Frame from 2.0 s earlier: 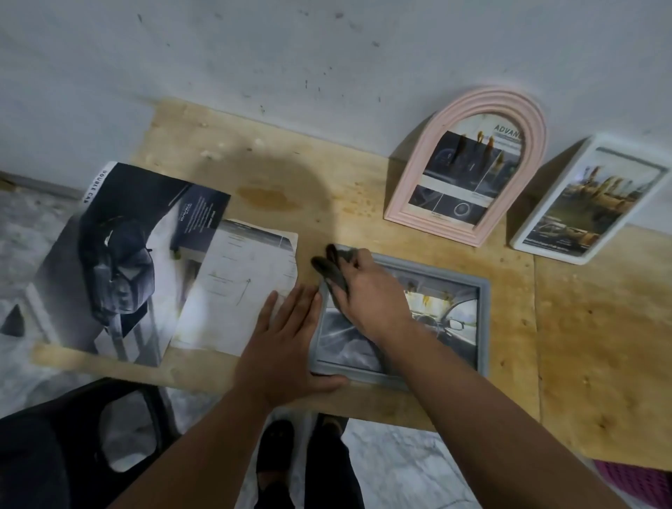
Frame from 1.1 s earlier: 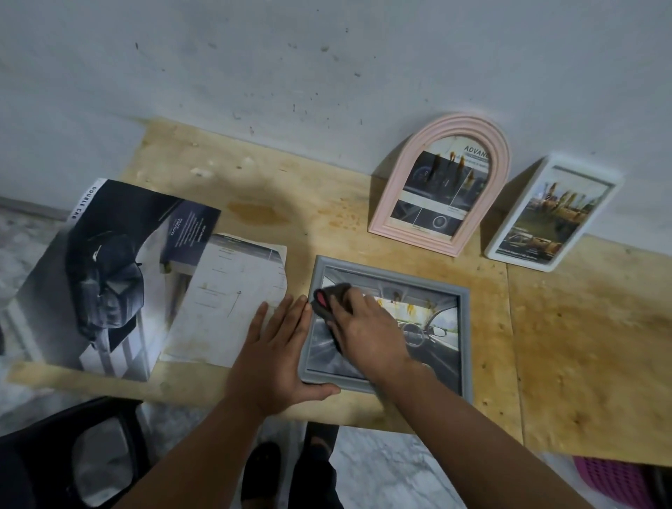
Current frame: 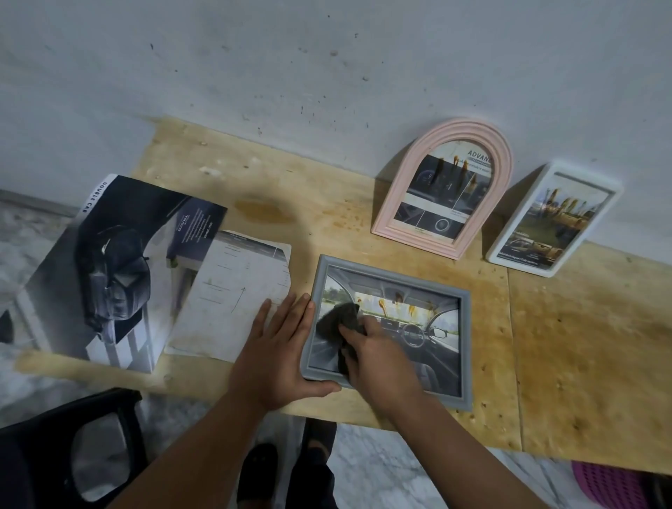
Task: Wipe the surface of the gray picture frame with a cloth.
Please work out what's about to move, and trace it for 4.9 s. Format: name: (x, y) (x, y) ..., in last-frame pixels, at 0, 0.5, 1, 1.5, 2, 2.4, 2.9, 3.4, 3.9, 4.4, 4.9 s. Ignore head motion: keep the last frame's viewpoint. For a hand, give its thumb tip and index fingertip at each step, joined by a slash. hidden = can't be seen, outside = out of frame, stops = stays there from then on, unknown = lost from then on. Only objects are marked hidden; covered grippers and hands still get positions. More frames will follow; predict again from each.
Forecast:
dark cleaning cloth: (339, 325) (344, 288) (345, 297) (329, 348) (358, 302) (361, 302) (348, 349) (357, 335) (361, 297) (391, 284) (380, 338)
right hand: (348, 350)/(336, 325) (349, 305)/(343, 281) (361, 308)/(349, 289) (339, 396)/(325, 373) (366, 323)/(356, 301) (377, 308)/(359, 297) (363, 354)/(343, 343) (367, 361)/(353, 336) (367, 321)/(358, 298) (401, 301)/(389, 281) (392, 348)/(373, 343)

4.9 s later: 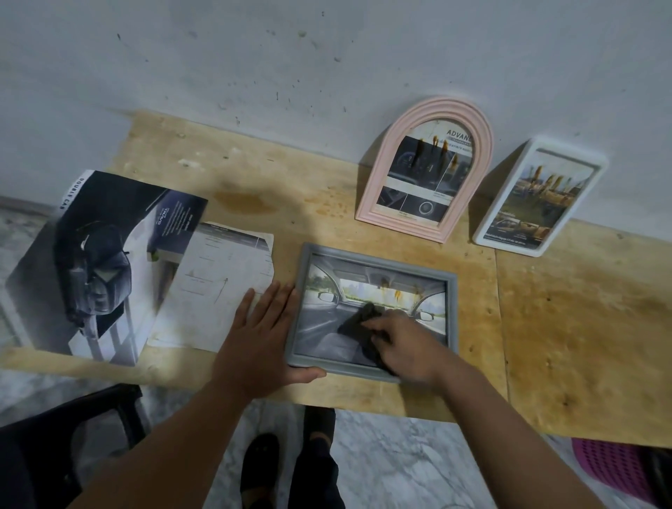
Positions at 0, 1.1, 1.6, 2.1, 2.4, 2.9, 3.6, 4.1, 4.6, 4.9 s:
dark cleaning cloth: (362, 325) (355, 342) (377, 338) (376, 330) (394, 274) (394, 291) (376, 284) (393, 307) (403, 291) (393, 320)
right hand: (374, 335)/(356, 331) (371, 359)/(354, 344) (385, 336)/(364, 333) (387, 332)/(370, 325) (387, 294)/(391, 273) (405, 301)/(398, 277) (382, 309)/(375, 283) (394, 325)/(388, 306) (407, 309)/(403, 290) (404, 325)/(390, 311)

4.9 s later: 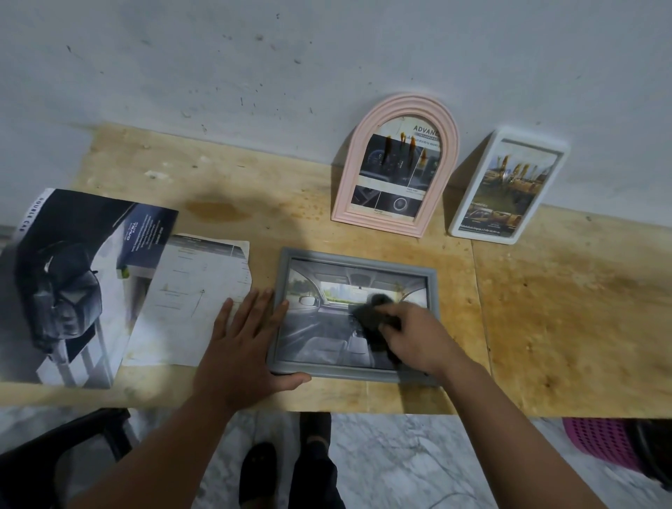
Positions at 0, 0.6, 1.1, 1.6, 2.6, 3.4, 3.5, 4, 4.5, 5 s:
dark cleaning cloth: (374, 318) (371, 322) (368, 328) (378, 342) (405, 286) (394, 306) (389, 329) (382, 288) (402, 305) (408, 291)
right hand: (384, 323)/(371, 310) (382, 329)/(369, 316) (375, 351)/(371, 328) (385, 368)/(384, 342) (407, 290)/(411, 283) (396, 312)/(403, 309) (392, 338)/(398, 336) (384, 293)/(391, 294) (405, 311)/(410, 313) (411, 296)/(417, 300)

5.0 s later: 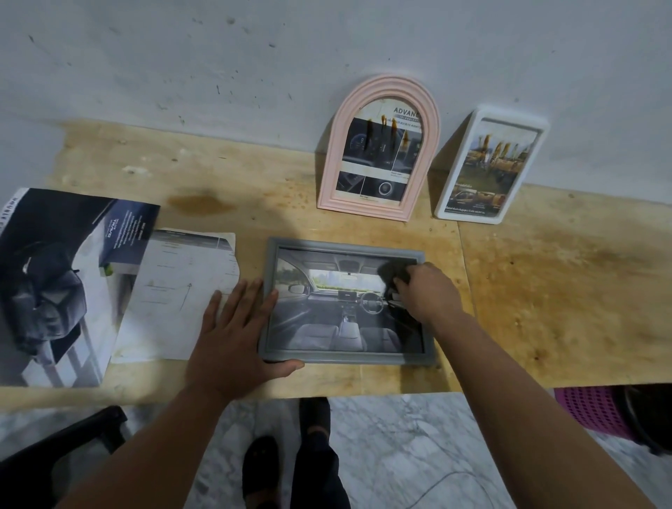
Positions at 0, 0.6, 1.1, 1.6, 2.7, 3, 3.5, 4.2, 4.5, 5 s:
dark cleaning cloth: (397, 274) (393, 279) (380, 311) (369, 339) (291, 337) (390, 324) (312, 320) (302, 260) (282, 324) (471, 304)
right hand: (400, 279)/(406, 283) (399, 283)/(404, 283) (390, 315)/(388, 316) (375, 354)/(370, 337) (302, 355)/(294, 336) (398, 338)/(385, 327) (308, 331)/(307, 311) (305, 261)/(304, 250) (286, 333)/(281, 322) (462, 320)/(482, 294)

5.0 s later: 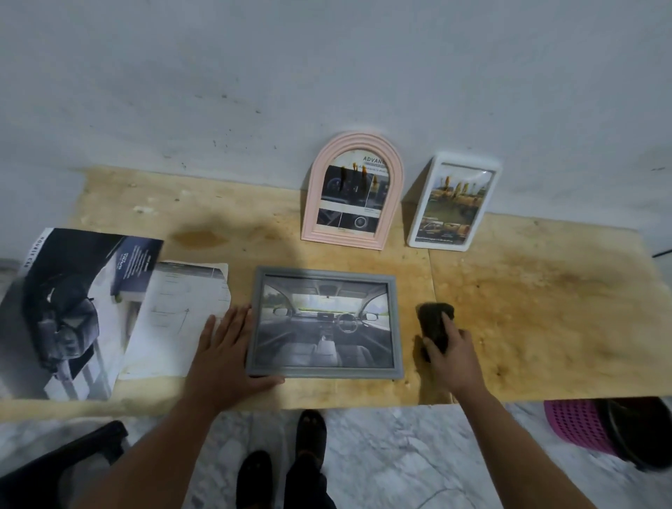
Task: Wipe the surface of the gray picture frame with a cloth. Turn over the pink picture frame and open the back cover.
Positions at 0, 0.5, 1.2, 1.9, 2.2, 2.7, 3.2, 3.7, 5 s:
gray picture frame: (326, 323) (329, 324) (292, 316) (205, 170) (209, 168) stops
pink arched picture frame: (353, 192) (353, 192) (353, 192) (353, 192) (353, 192) (353, 192) (356, 192) (368, 230) (327, 319)
left hand: (282, 381)/(250, 318) (300, 343)/(263, 301) (215, 294)/(222, 308) (136, 167)/(124, 149) (154, 174)/(141, 158) (281, 199)/(277, 200) (337, 208)/(323, 205) (335, 233)/(336, 231) (296, 349)/(271, 308)
right hand: (427, 339)/(446, 315) (380, 343)/(395, 332) (367, 322)/(366, 302) (263, 194)/(281, 179) (263, 191)/(289, 178) (385, 201)/(388, 199) (388, 187)/(398, 188) (410, 235)/(398, 243) (376, 320)/(380, 330)

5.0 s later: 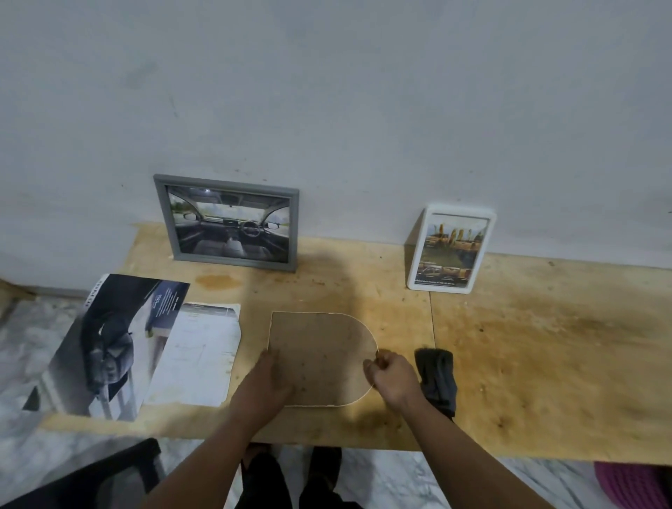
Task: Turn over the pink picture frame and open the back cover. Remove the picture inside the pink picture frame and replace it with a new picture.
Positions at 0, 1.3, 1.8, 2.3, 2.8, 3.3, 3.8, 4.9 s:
pink arched picture frame: (321, 359) (328, 370) stops
brown arched backing board: (321, 359) (328, 370) (329, 370) (347, 368) (371, 280) (359, 275) (354, 280) (354, 280)
left hand: (289, 386)/(271, 346) (289, 409)/(278, 354) (286, 408)/(279, 356) (296, 408)/(282, 354) (293, 409)/(284, 361) (294, 411)/(284, 363) (294, 410)/(286, 362) (292, 418)/(287, 368)
right hand: (367, 362)/(371, 372) (378, 376)/(379, 376) (378, 379)/(380, 377) (402, 382)/(401, 381) (420, 288)/(421, 282) (395, 292)/(400, 271) (360, 364)/(366, 344) (336, 386)/(375, 349)

